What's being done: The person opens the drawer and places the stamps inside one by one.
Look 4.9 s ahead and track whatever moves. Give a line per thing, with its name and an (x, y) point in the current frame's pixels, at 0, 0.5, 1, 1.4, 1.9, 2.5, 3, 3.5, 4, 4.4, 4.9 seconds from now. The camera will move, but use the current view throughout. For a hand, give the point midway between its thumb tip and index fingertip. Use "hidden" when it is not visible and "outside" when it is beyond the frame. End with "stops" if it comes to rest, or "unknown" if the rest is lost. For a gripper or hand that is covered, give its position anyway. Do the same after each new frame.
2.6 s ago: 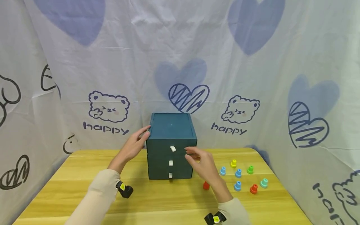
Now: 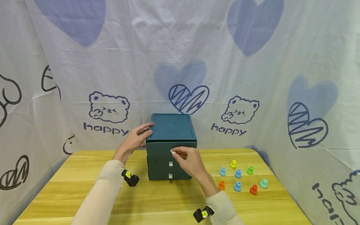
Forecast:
teal drawer with white pull tab: (170, 149) (171, 151) (171, 153) (171, 155) (171, 157) (172, 160) (173, 161) (173, 162) (173, 164) stops
right hand: (171, 151) (171, 153) (172, 157) (171, 160) (171, 165) (173, 171) (172, 172) (173, 174) (173, 177) (173, 181) (171, 181)

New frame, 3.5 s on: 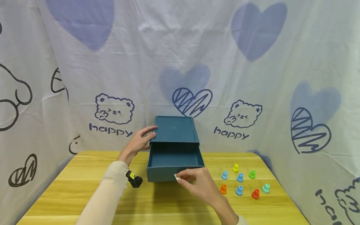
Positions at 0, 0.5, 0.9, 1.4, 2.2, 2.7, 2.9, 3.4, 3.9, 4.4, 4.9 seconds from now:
right hand: (175, 176) (175, 179) (175, 183) (174, 183) (203, 167) (207, 174) (208, 176) (209, 180) (207, 181) stops

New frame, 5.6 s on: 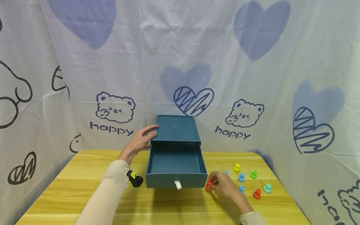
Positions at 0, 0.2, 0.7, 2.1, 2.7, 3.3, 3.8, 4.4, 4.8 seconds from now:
red stamp: (209, 186) (209, 185) (211, 180) (212, 170) (215, 162) (216, 154) (212, 149) (205, 145) (196, 143)
right hand: (207, 182) (207, 181) (208, 176) (208, 166) (211, 159) (212, 151) (209, 146) (202, 143) (194, 141)

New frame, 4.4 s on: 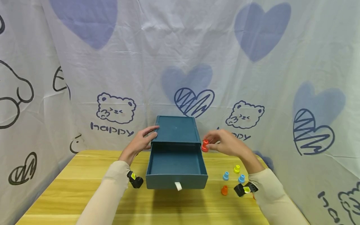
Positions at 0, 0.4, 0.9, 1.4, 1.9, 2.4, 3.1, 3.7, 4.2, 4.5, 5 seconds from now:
red stamp: (205, 146) (197, 144) (190, 145) (183, 148) (177, 149) (171, 150) (162, 154) (161, 158) (161, 160) stops
right hand: (203, 144) (194, 142) (187, 142) (181, 145) (175, 146) (168, 148) (160, 152) (160, 155) (160, 157) (161, 158) (162, 155)

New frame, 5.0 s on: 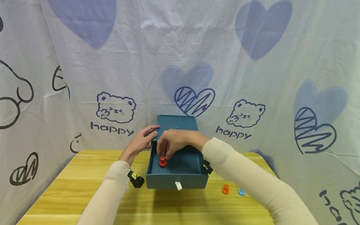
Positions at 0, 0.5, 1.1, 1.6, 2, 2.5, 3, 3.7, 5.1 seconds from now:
right hand: (162, 154) (175, 144) (196, 142) (209, 148) (215, 158) (220, 169) (221, 176) (221, 183) (219, 184)

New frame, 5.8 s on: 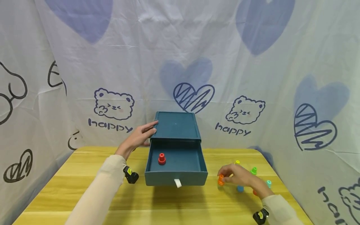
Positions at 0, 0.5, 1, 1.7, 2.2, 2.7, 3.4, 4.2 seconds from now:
orange stamp: (221, 180) (222, 174) (222, 169) (220, 161) (218, 154) (213, 149) (205, 144) (194, 145)
right hand: (216, 175) (216, 170) (217, 165) (216, 158) (214, 152) (209, 146) (202, 141) (190, 142)

